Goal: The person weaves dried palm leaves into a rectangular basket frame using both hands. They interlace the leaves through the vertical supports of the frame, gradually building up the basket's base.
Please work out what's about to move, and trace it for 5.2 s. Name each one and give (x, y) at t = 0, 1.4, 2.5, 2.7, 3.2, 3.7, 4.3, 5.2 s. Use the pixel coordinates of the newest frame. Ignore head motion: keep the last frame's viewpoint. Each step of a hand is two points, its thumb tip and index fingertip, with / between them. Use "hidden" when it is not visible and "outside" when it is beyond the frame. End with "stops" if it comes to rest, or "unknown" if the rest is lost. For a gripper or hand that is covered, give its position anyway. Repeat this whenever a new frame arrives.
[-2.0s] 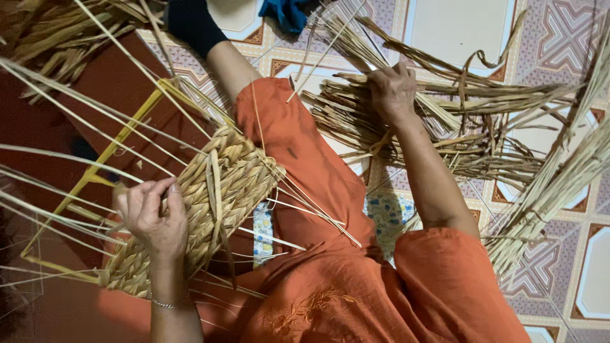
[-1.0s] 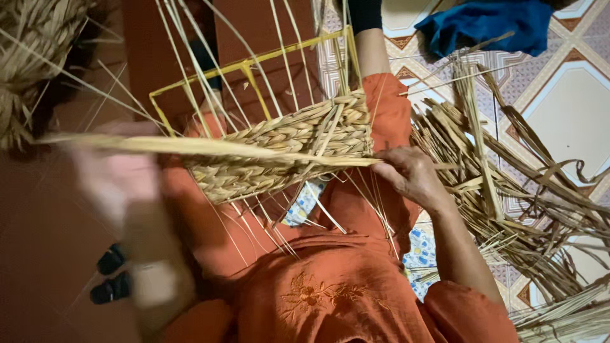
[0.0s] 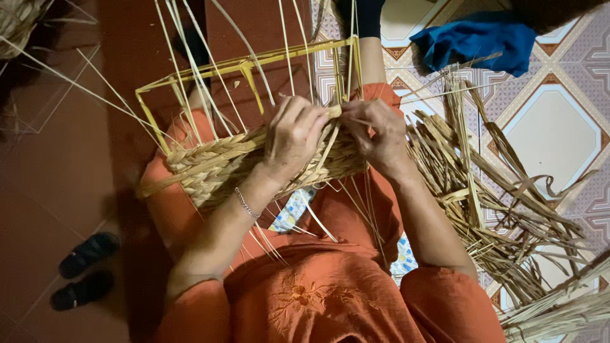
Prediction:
long dried palm leaf strip: (243, 145) (235, 115) (265, 143) (269, 127) (240, 108) (233, 121) (261, 139) (219, 154)
left hand: (325, 117)/(323, 115) (316, 82)/(315, 88) (278, 164)/(269, 148) (253, 122)/(258, 114) (288, 112)/(288, 112) (276, 139)/(296, 139) (257, 142)/(253, 137) (276, 124)/(277, 117)
right hand: (345, 121)/(349, 116) (330, 107)/(332, 105) (313, 104)/(302, 91) (312, 118)/(303, 105) (314, 112)/(315, 102) (306, 110)/(306, 106) (301, 102)/(305, 105) (299, 113)/(302, 108)

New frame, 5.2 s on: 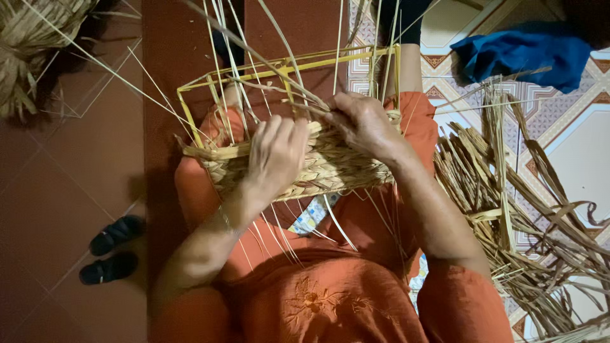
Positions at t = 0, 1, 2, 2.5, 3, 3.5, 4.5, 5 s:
long dried palm leaf strip: (243, 150) (238, 142) (270, 174) (270, 174) (270, 174) (270, 174) (281, 155) (238, 70)
long dried palm leaf strip: hidden hidden (515, 168) (410, 181) (177, 160) (128, 151) (222, 133) (198, 147)
left hand: (304, 125)/(305, 119) (286, 129)/(285, 132) (183, 181)/(161, 159) (342, 179)/(340, 172) (170, 148)/(175, 138) (274, 122)/(275, 119) (260, 163)/(259, 159) (290, 112)/(295, 116)
right hand: (327, 116)/(331, 111) (314, 115)/(328, 117) (483, 153)/(483, 153) (371, 166)/(364, 167) (349, 139)/(350, 138) (315, 107)/(318, 105) (299, 108)/(299, 99) (312, 95)/(313, 102)

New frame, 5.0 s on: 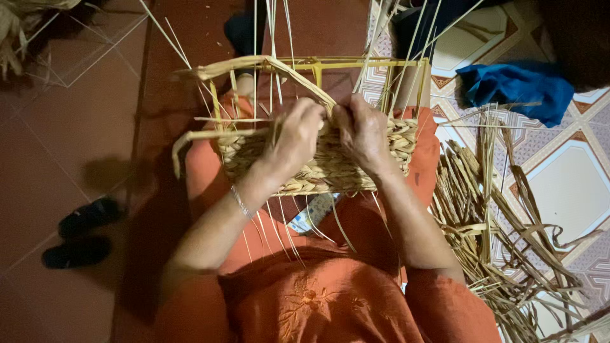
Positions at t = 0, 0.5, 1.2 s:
long dried palm leaf strip: (267, 63) (238, 85) (368, 78)
long dried palm leaf strip: (234, 133) (214, 159) (214, 159)
left hand: (315, 113)/(318, 118) (310, 104)/(312, 98) (296, 129)/(294, 98)
right hand: (339, 100)/(339, 107) (311, 117)/(322, 120) (326, 113)/(322, 106)

